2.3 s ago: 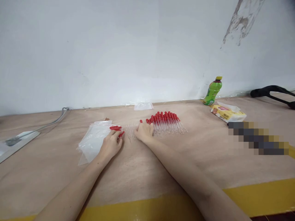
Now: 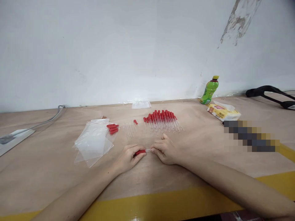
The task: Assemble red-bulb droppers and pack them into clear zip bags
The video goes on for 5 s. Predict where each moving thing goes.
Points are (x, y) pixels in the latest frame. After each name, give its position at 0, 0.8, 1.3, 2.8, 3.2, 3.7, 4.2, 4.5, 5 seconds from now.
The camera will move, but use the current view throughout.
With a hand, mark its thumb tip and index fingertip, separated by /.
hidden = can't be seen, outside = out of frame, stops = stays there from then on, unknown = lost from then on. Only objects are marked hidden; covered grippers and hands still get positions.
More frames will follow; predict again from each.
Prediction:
red rubber bulb: (141, 152) (145, 119) hidden hidden hidden hidden hidden hidden hidden
clear dropper tube: (150, 150) (147, 127) hidden hidden hidden hidden hidden hidden hidden
red rubber bulb: hidden hidden (114, 131) (138, 142) (140, 149) (140, 152) (140, 149) (143, 123) (142, 120)
clear dropper tube: hidden hidden hidden (148, 142) (149, 148) (149, 150) (147, 150) (148, 129) hidden
left hand: (145, 153)/(146, 154) (117, 131)/(118, 129) (115, 132)/(116, 130) (140, 145)/(142, 143) (142, 149)/(144, 151) (144, 153)/(145, 154) (141, 151)/(144, 149) (120, 133)/(121, 131) (117, 132)/(117, 132)
right hand: (153, 149)/(153, 152) (148, 124)/(150, 129) (140, 123)/(142, 125) (154, 145)/(151, 145) (154, 148)/(151, 150) (152, 149)/(153, 154) (150, 151)/(152, 156) (149, 131)/(150, 136) (143, 123)/(146, 126)

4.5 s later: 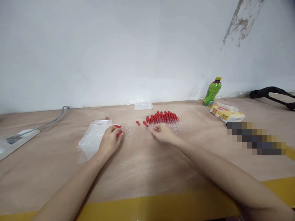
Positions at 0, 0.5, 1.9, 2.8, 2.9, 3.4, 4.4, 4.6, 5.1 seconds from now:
red rubber bulb: (119, 134) (118, 133) (140, 144) (142, 153) (142, 153) (147, 129) hidden hidden hidden
clear dropper tube: hidden hidden (150, 144) (151, 151) (151, 151) (152, 137) hidden hidden hidden
red rubber bulb: hidden hidden hidden hidden hidden hidden (124, 133) (125, 133) (141, 142)
left hand: (123, 134)/(124, 132) (120, 133)/(120, 133) (143, 146)/(144, 145) (146, 154)/(147, 154) (146, 154)/(148, 155) (128, 135)/(128, 129) (126, 133)/(128, 131) (124, 131)/(126, 128) (142, 143)/(144, 142)
right hand: (152, 131)/(153, 136) (146, 124)/(148, 127) (156, 147)/(151, 145) (155, 150)/(152, 152) (154, 151)/(153, 153) (153, 137)/(154, 142) (134, 129)/(137, 130) (135, 128)/(139, 130) (159, 140)/(154, 139)

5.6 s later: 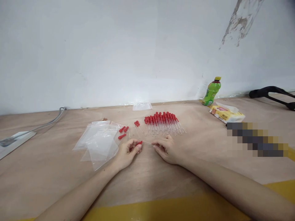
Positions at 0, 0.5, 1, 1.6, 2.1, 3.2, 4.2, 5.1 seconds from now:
red rubber bulb: (139, 142) (139, 146) (141, 151) (139, 149) (140, 153) hidden hidden hidden
clear dropper tube: (148, 143) (149, 147) (150, 150) (149, 148) (149, 151) (152, 129) hidden hidden
red rubber bulb: (122, 136) (122, 136) (122, 136) (122, 136) (122, 136) (122, 136) (126, 138) (138, 144)
left hand: (141, 146)/(142, 145) (142, 147)/(143, 146) (143, 152)/(145, 153) (143, 150)/(143, 149) (144, 154)/(146, 153) (124, 138)/(125, 135) (129, 139)/(129, 137) (141, 145)/(142, 146)
right hand: (155, 147)/(152, 146) (154, 149)/(150, 149) (155, 150)/(153, 152) (155, 147)/(152, 149) (152, 149)/(154, 157) (151, 127)/(153, 133) (142, 132)/(142, 130) (151, 149)/(148, 147)

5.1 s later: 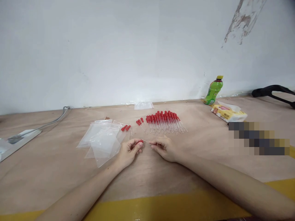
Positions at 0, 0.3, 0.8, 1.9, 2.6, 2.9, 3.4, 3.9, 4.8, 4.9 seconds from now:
red rubber bulb: (140, 142) (141, 145) (142, 146) (143, 148) (144, 120) hidden hidden hidden hidden hidden
red rubber bulb: (124, 128) (124, 128) (124, 128) (124, 128) (124, 128) (124, 128) (124, 128) (127, 127) (140, 141) (141, 142)
clear dropper tube: hidden hidden hidden hidden hidden hidden (141, 138) (151, 141) (151, 142) (150, 143)
left hand: (142, 143)/(143, 144) (144, 146)/(145, 147) (144, 147)/(145, 148) (144, 150)/(148, 146) (133, 142)/(126, 140) (129, 138)/(126, 137) (126, 130)/(125, 129) (132, 128)/(131, 129) (143, 141)/(144, 141) (143, 143)/(144, 142)
right hand: (153, 147)/(149, 145) (155, 145)/(149, 145) (160, 143)/(150, 144) (152, 148)/(152, 155) (144, 122)/(147, 125) (136, 125)/(139, 127) (142, 137)/(144, 138) (157, 141)/(157, 142) (154, 144)/(151, 144) (154, 145)/(150, 144)

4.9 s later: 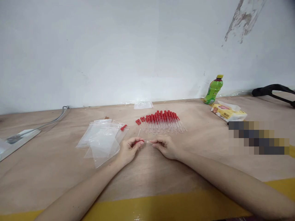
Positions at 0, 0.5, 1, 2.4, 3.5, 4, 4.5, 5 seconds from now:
red rubber bulb: (124, 128) (124, 128) (124, 128) (137, 140) (142, 147) (144, 152) (142, 145) (138, 123)
clear dropper tube: (139, 132) (139, 132) (139, 132) (155, 140) (152, 146) (152, 150) (150, 145) (144, 129)
left hand: (143, 142)/(144, 141) (146, 147)/(147, 145) (143, 144)/(145, 139) (139, 141)/(139, 137) (147, 148)/(148, 148) (148, 153)/(151, 152) (148, 147)/(149, 145) (138, 115)/(137, 113)
right hand: (154, 144)/(149, 144) (154, 144)/(151, 146) (152, 145)/(151, 149) (158, 140)/(158, 141) (156, 146)/(154, 148) (155, 149)/(155, 154) (152, 145)/(151, 151) (163, 143)/(159, 137)

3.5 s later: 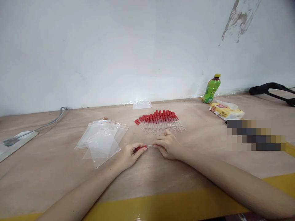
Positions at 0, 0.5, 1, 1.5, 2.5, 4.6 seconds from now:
red rubber bulb: (142, 147) (143, 152) (141, 145) (137, 123) (137, 122) hidden
clear dropper tube: (151, 145) (151, 150) (149, 145) (143, 129) (143, 129) hidden
clear zip bag: (104, 150) (104, 150) (104, 150) (104, 150) (105, 150) (155, 144)
left hand: (146, 148)/(147, 148) (147, 153)/(150, 152) (147, 147)/(148, 145) (136, 115)/(136, 113) (104, 135)/(100, 132) unknown
right hand: (155, 146)/(153, 148) (154, 149)/(154, 154) (151, 145)/(150, 151) (162, 142)/(158, 137) (161, 142)/(158, 140) (160, 150)/(154, 140)

